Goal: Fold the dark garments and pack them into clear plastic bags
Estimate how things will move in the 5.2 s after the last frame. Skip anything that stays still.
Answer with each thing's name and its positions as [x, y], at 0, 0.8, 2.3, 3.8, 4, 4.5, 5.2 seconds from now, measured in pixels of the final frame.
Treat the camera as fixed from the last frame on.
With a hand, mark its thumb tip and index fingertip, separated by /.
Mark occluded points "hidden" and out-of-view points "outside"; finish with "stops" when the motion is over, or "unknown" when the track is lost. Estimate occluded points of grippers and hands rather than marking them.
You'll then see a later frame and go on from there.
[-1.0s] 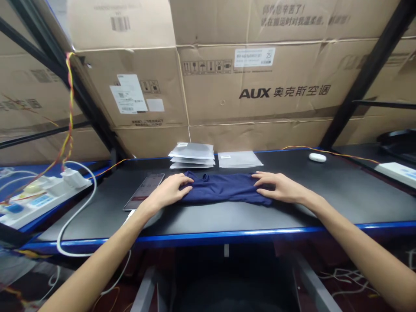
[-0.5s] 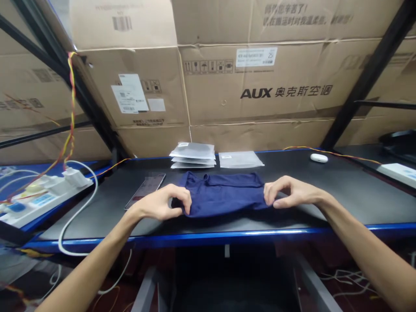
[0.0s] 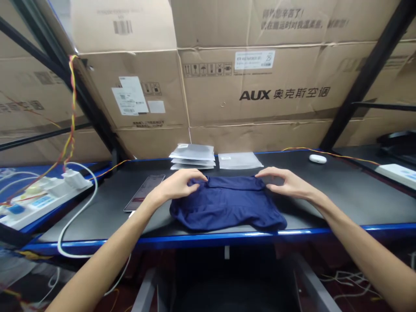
navy blue garment: [228, 204] [228, 200] [220, 209] stops
clear plastic bag: [193, 150] [193, 150] [198, 151] [227, 179] [226, 179] [226, 175] [221, 175]
left hand: [200, 186]/[207, 183] [207, 172]/[211, 168] [194, 162]/[203, 151] [200, 189]/[201, 191] [199, 190]/[201, 190] [199, 189]/[203, 189] [198, 183]/[204, 187]
right hand: [265, 188]/[256, 178] [253, 167]/[251, 166] [236, 198]/[228, 182] [255, 179]/[247, 180] [256, 177]/[248, 178] [211, 196]/[211, 194] [225, 187]/[225, 188]

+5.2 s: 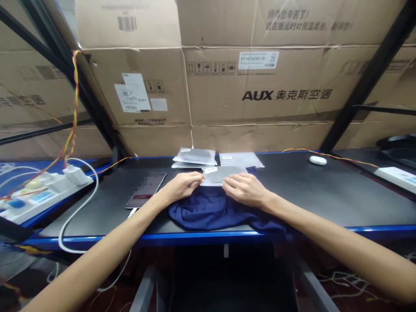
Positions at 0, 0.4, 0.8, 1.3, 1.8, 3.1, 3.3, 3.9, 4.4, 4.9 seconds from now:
clear plastic bag: [224, 174] [222, 174] [224, 174] [221, 175] [222, 174] [230, 171] [237, 161] stops
black garment: hidden hidden hidden hidden hidden [225, 200] [226, 200] [227, 196] [234, 187] [232, 187]
left hand: [199, 182]/[205, 185] [191, 177]/[199, 179] [199, 178]/[208, 179] [221, 194]/[227, 190] [225, 187]/[227, 175] [204, 206]/[224, 208] [203, 206]/[223, 208] [205, 196]/[228, 187] [216, 200]/[236, 179] [209, 184]/[225, 186]
right hand: [227, 187]/[227, 187] [250, 185]/[248, 187] [250, 184]/[251, 188] [250, 185]/[250, 188] [247, 191]/[246, 191] [255, 179]/[244, 179] [260, 167]/[251, 167] [261, 164]/[251, 159] [256, 186]/[247, 180] [259, 190]/[249, 183]

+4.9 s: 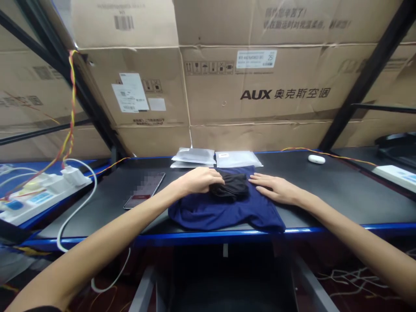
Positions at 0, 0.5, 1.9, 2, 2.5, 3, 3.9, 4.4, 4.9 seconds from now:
black garment: [230, 186] [249, 183] [235, 187] [234, 188] [220, 187] [221, 187] [224, 201] [226, 195] [226, 196]
left hand: [208, 184]/[224, 186] [246, 190]/[244, 181] [225, 191]/[224, 187] [221, 184]/[220, 185] [175, 187]/[179, 183] [194, 184]/[192, 183] [205, 175]/[210, 171] [213, 165]/[212, 162] [211, 168]/[209, 166]
right hand: [258, 189]/[248, 182] [261, 179]/[251, 176] [259, 190]/[247, 181] [258, 189]/[247, 181] [259, 189]/[247, 180] [255, 189]/[253, 190] [265, 187]/[257, 180] [255, 164]/[253, 165] [250, 170]/[251, 167]

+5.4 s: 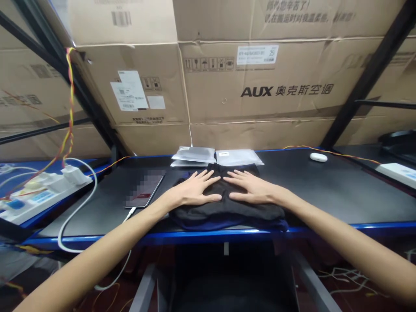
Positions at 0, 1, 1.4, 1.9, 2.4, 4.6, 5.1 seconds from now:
clear plastic bag: [194, 153] [194, 153] [194, 153] [202, 150] [232, 171] [219, 169] [217, 169]

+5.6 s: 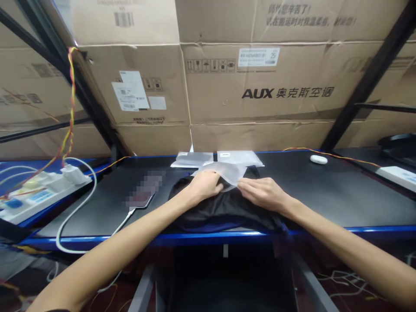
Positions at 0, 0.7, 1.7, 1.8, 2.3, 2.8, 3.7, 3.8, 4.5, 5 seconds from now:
clear plastic bag: [222, 172] [222, 171] [235, 156] stops
black garment: hidden [222, 199] [225, 190] [227, 182] [235, 183] [235, 185] [247, 182] [246, 180] [227, 183] [226, 183]
left hand: [221, 183]/[224, 174] [197, 197]/[219, 201] [201, 187]/[220, 184] [205, 181]/[221, 175] [220, 199]/[236, 179] [214, 187]/[231, 186] [250, 186]/[244, 185] [245, 181]/[241, 184] [205, 187]/[207, 182] [205, 170]/[206, 169]
right hand: [243, 189]/[240, 189] [247, 182]/[246, 183] [257, 161]/[250, 159] [256, 163]/[249, 160] [257, 186]/[246, 181] [256, 191]/[246, 180] [256, 183]/[247, 173] [255, 188]/[247, 176] [260, 193]/[247, 183] [261, 192]/[248, 182]

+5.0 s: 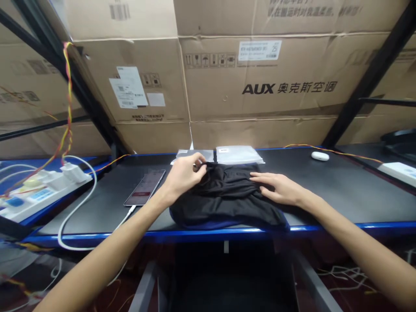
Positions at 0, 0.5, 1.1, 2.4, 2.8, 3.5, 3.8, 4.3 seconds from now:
black garment: [226, 180] [218, 181] [222, 182] [227, 186] [228, 188] stops
left hand: [205, 167]/[206, 166] [176, 177]/[179, 173] [194, 179]/[194, 179] [207, 161]/[211, 159] [210, 163]/[211, 164] [220, 193]/[222, 174] [220, 193]/[222, 175] [196, 166]/[206, 155]
right hand: [262, 190]/[249, 180] [263, 189]/[248, 180] [261, 187]/[257, 188] [259, 161]/[259, 163] [254, 167]/[257, 165] [238, 193]/[229, 177] [237, 194]/[229, 177] [237, 189]/[231, 177]

